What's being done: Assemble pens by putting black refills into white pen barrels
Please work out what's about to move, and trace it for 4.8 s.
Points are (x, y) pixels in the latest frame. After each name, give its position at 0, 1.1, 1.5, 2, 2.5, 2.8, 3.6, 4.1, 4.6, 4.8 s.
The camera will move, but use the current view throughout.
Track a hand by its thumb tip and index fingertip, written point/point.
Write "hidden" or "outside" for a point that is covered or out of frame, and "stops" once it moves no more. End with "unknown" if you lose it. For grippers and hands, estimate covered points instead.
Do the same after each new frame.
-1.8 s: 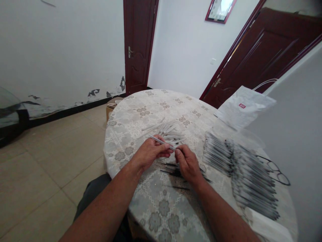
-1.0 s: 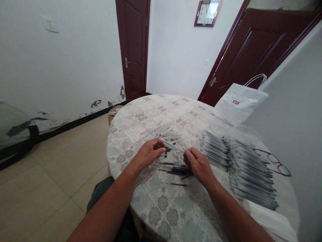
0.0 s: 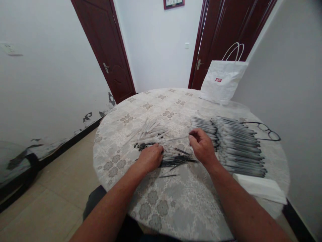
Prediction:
white pen barrel: (179, 138) (163, 141) (162, 142) (157, 143) (157, 144) (158, 144) (197, 136) (197, 137) hidden hidden
left hand: (161, 155)/(162, 155) (146, 142)/(146, 139) (146, 142)/(146, 140) (144, 139)/(144, 138) (145, 140)/(146, 139) (147, 140)/(148, 139) (149, 142)/(149, 143) (146, 144)/(147, 143) (143, 144)/(145, 142) (141, 142)/(143, 140)
right hand: (190, 137)/(190, 136) (181, 142)/(180, 141) (179, 148)/(177, 145) (173, 151)/(167, 146) (170, 150)/(168, 149) (171, 148)/(168, 147) (203, 137)/(203, 137) (204, 138)/(202, 138) (185, 142)/(181, 140) (174, 144)/(170, 140)

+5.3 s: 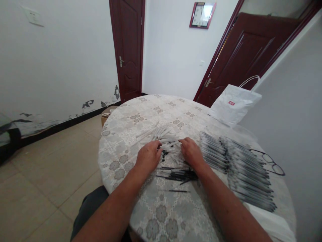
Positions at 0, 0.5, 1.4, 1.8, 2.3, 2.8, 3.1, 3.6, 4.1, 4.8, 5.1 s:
white pen barrel: hidden hidden (164, 160) (163, 159) (163, 160) (166, 162) (166, 161) (168, 161) (164, 151) (145, 143) (147, 141)
black pen refill: (189, 163) (189, 163) (192, 145) (196, 143) (191, 146) (192, 149) (186, 151) (179, 156) hidden hidden hidden
left hand: (161, 149)/(162, 147) (173, 144)/(173, 143) (170, 161)/(168, 160) (167, 161)/(166, 159) (168, 162)/(168, 160) (169, 164)/(170, 164) (169, 165)/(170, 163) (170, 166)/(171, 164) (160, 155)/(158, 151) (145, 141)/(143, 142) (146, 140)/(146, 140)
right hand: (183, 145)/(179, 142) (195, 164)/(193, 164) (196, 150)/(195, 147) (197, 145)/(197, 143) (190, 150)/(189, 147) (189, 155)/(188, 152) (202, 146)/(199, 138) (193, 149)/(194, 137) (185, 154)/(179, 150) (166, 162)/(164, 161) (167, 161)/(166, 161)

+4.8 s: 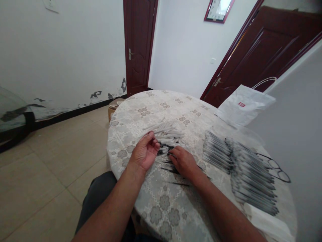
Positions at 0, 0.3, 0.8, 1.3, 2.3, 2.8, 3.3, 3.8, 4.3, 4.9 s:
white pen barrel: (153, 135) (155, 134) (156, 136) (161, 138) (165, 142) (166, 143) stops
left hand: (154, 134)/(151, 134) (154, 133)/(154, 133) (153, 135)/(154, 134) (157, 137)/(156, 137) (161, 139)/(160, 138) (162, 139)/(161, 140) (162, 139)/(161, 140) (163, 139)/(161, 140) (163, 140)/(161, 140) (164, 140)/(164, 141)
right hand: (170, 156)/(169, 155) (172, 156)/(171, 155) (181, 148)/(181, 145) (180, 148)/(179, 146) (180, 149)/(179, 146) (181, 150)/(180, 147) (183, 150)/(181, 150) (183, 150)/(180, 152) (182, 150)/(180, 156) (181, 150)/(178, 149)

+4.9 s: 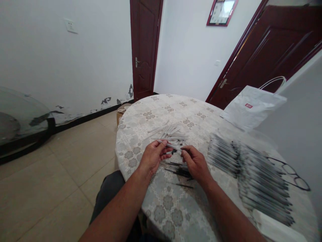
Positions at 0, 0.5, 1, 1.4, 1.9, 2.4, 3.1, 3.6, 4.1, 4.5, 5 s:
white pen barrel: (172, 146) (190, 149) (193, 152) (195, 150) (190, 152) (187, 155) (185, 156) (183, 156) (186, 159) (224, 150) hidden
left hand: (167, 142)/(167, 143) (164, 144)/(164, 144) (170, 158)/(171, 158) (173, 157)/(174, 157) (175, 147)/(174, 145) (174, 147)/(172, 147) (174, 147)/(173, 149) (174, 146)/(172, 147) (180, 156)/(178, 154) (177, 153)/(174, 152) (172, 151)/(171, 150)
right hand: (184, 152)/(181, 151) (200, 156)/(197, 159) (204, 159)/(200, 159) (206, 158)/(201, 158) (206, 160)/(202, 159) (202, 163)/(199, 162) (198, 166)/(192, 161) (193, 163)/(191, 167) (195, 163)/(192, 161) (229, 154)/(227, 153) (231, 156)/(228, 156)

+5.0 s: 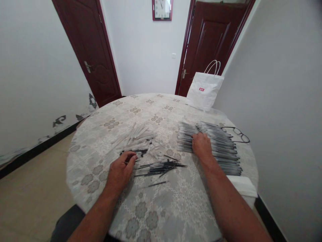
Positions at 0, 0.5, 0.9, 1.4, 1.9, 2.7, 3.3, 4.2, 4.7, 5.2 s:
black pen refill: (172, 158) (172, 158) (170, 157) (171, 151) (168, 152) (168, 152) (168, 152) (169, 148) (171, 147) (171, 146)
white pen barrel: hidden hidden hidden hidden hidden hidden hidden (137, 149) (140, 157) (131, 144)
left hand: (136, 157)/(137, 155) (130, 159)/(132, 155) (132, 161)/(134, 157) (140, 160)/(141, 160) (140, 161)/(141, 157) (134, 152)/(136, 149) (135, 151)/(136, 150) (140, 146)/(141, 141) (143, 150)/(143, 146) (136, 146)/(138, 142)
right hand: (195, 139)/(194, 140) (172, 152)/(172, 152) (172, 159)/(173, 160) (172, 153)/(172, 153) (170, 155)/(169, 156) (169, 156)/(166, 153) (169, 156)/(166, 154) (170, 151)/(166, 148) (169, 148)/(168, 145) (169, 146)/(169, 146)

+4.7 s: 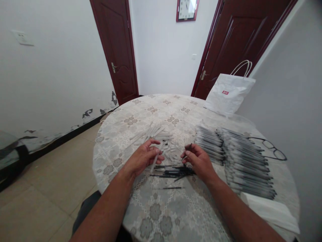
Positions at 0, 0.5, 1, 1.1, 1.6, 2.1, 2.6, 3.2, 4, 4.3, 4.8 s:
black pen refill: (188, 151) (187, 150) (179, 150) (175, 150) (164, 153) (157, 146) hidden hidden hidden hidden hidden
white pen barrel: (156, 157) (149, 143) (150, 145) (150, 145) (146, 146) (144, 145) (140, 143) (130, 142) (138, 144) (143, 146) (143, 146)
left hand: (161, 150)/(160, 145) (154, 145)/(156, 142) (151, 143)/(151, 144) (150, 144)/(151, 145) (147, 145)/(149, 146) (145, 145)/(144, 147) (139, 142)/(141, 144) (129, 140)/(130, 141) (142, 143)/(142, 144) (144, 145)/(144, 145) (146, 146)/(144, 145)
right hand: (186, 152)/(186, 149) (187, 150)/(186, 150) (182, 152)/(182, 150) (177, 154)/(177, 152) (165, 156)/(165, 153) (169, 146)/(167, 137) (160, 141)/(158, 135) (161, 158)/(160, 159) (158, 151)/(159, 148) stops

